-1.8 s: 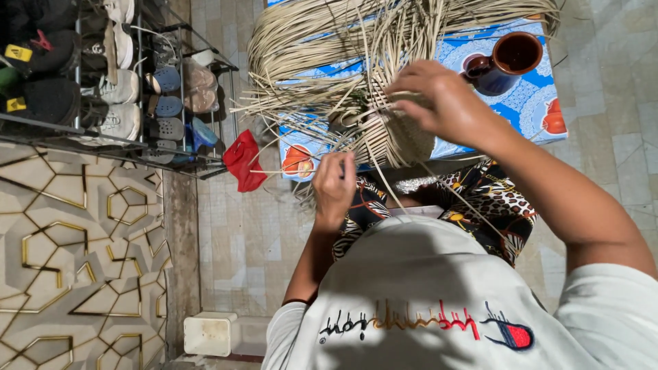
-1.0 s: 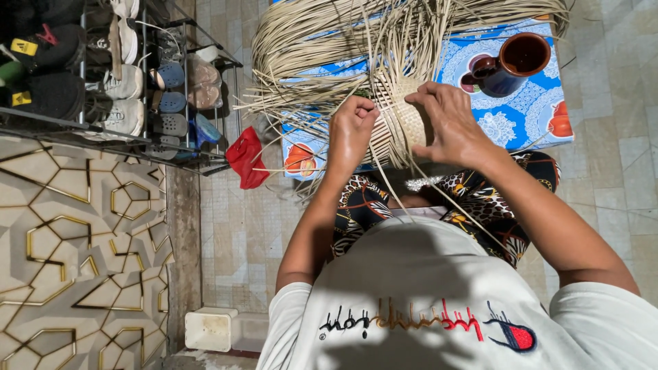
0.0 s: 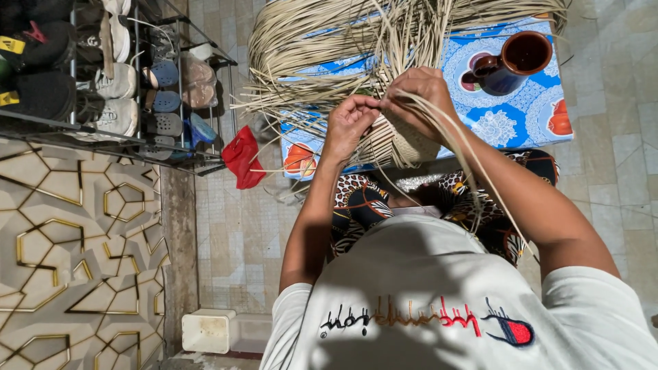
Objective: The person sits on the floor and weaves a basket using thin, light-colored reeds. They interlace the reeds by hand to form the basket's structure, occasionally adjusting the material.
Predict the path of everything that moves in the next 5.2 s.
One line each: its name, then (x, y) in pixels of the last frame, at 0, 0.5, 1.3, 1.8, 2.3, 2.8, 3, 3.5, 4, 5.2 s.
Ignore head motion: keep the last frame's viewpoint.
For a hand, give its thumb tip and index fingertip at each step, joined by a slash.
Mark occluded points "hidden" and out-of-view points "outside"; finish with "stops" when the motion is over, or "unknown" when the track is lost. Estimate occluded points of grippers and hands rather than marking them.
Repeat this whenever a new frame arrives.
partly woven reed basket: (401, 123) (400, 122) (400, 124) (399, 120) (398, 119) (396, 116) (395, 116) (389, 117) (395, 116) (398, 114)
left hand: (378, 114)/(377, 102) (384, 112)/(374, 96) (384, 111)/(377, 101) (380, 110)/(377, 101) (378, 110)/(378, 99) (379, 106)/(374, 97) (376, 103)/(372, 97) (371, 110)/(360, 99) (384, 104)/(357, 101) (389, 99)/(352, 70)
right hand: (380, 106)/(385, 102) (381, 102)/(382, 91) (395, 105)/(398, 98) (380, 87)/(377, 86) (389, 100)/(393, 98) (359, 67)/(364, 71) (396, 92)/(398, 94) (364, 104)/(351, 88) (415, 79)/(397, 83) (383, 94)/(395, 98)

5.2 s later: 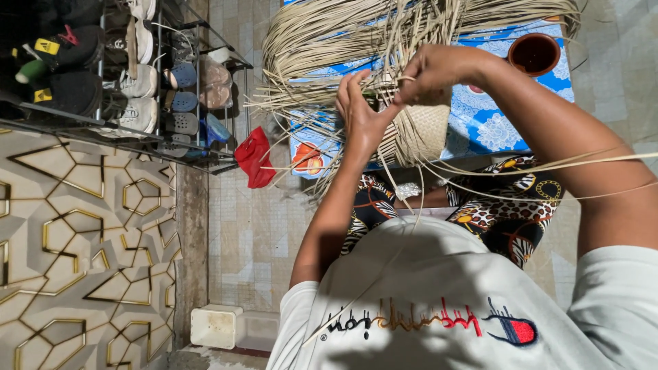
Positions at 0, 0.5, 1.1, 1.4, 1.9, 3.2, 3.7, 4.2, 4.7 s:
left hand: (404, 104)/(369, 76) (391, 111)/(365, 86) (376, 149)/(375, 138) (378, 110)/(378, 107) (382, 113)/(379, 107) (391, 114)/(388, 106) stops
right hand: (398, 100)/(411, 103) (249, 156)/(232, 145) (430, 121)/(425, 107) (422, 134)/(421, 103) (423, 132)/(424, 107) (389, 100)/(393, 93) (400, 133)/(399, 118) (380, 87)/(390, 80) (403, 122)/(405, 120)

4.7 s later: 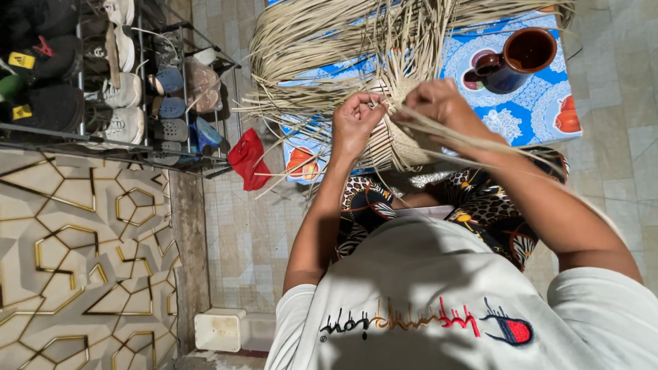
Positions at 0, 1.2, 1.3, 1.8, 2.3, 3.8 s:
left hand: (387, 109)/(382, 99) (388, 102)/(381, 94) (388, 102)/(381, 92) (386, 102)/(382, 96) (384, 104)/(368, 92) (359, 89)/(367, 106)
right hand: (400, 120)/(401, 117) (372, 74)/(379, 76) (377, 75)/(375, 68) (393, 101)/(396, 94) (369, 70)/(366, 57) (381, 118)/(390, 98)

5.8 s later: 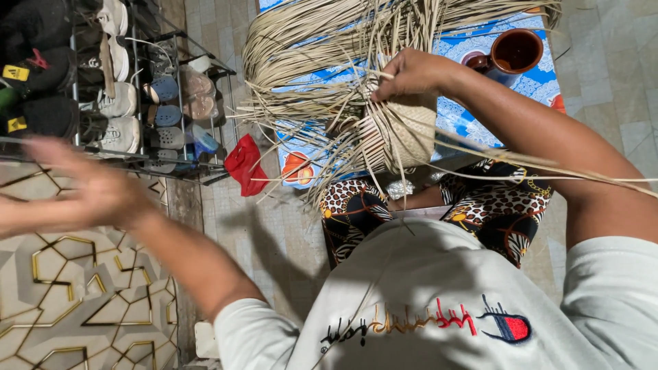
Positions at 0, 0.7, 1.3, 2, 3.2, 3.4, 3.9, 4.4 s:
right hand: (376, 94)/(385, 95) (352, 91)/(328, 75) (389, 129)/(388, 95) (381, 126)/(378, 96) (387, 122)/(384, 117) (368, 91)/(371, 92) (367, 92)/(370, 88) (377, 107)/(377, 102)

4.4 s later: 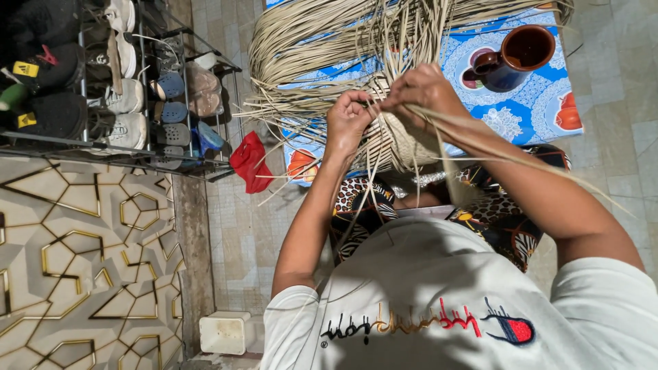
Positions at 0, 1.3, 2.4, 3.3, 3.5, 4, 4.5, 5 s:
left hand: (381, 105)/(369, 96) (379, 104)/(371, 97) (376, 104)/(368, 99) (377, 104)/(366, 99) (375, 105)/(365, 99) (373, 112)/(357, 104) (382, 100)/(355, 103) (382, 99)/(360, 95)
right hand: (385, 110)/(385, 105) (372, 85)/(375, 81) (394, 122)/(393, 123) (371, 84)/(381, 86) (388, 112)/(393, 113) (349, 122)/(327, 72) outside (390, 88)/(379, 85)

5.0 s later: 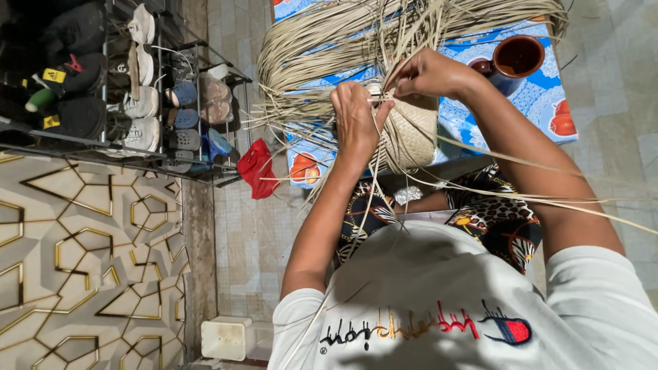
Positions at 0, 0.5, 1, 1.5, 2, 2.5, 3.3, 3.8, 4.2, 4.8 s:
left hand: (389, 103)/(368, 98) (382, 107)/(323, 67) (380, 91)/(339, 77) (342, 105)/(319, 94) (367, 111)/(369, 86) (325, 143)/(330, 131) (376, 109)/(377, 110) (368, 111)/(369, 101) (372, 113)/(372, 104) (377, 111)/(375, 105)
right hand: (396, 92)/(385, 90) (379, 119)/(401, 108) (245, 122)/(248, 102) (403, 100)/(397, 96) (383, 124)/(384, 99) (383, 126)/(378, 116) (403, 115)/(394, 105) (396, 132)/(387, 99) (375, 113)/(375, 106) (373, 103)/(373, 95)

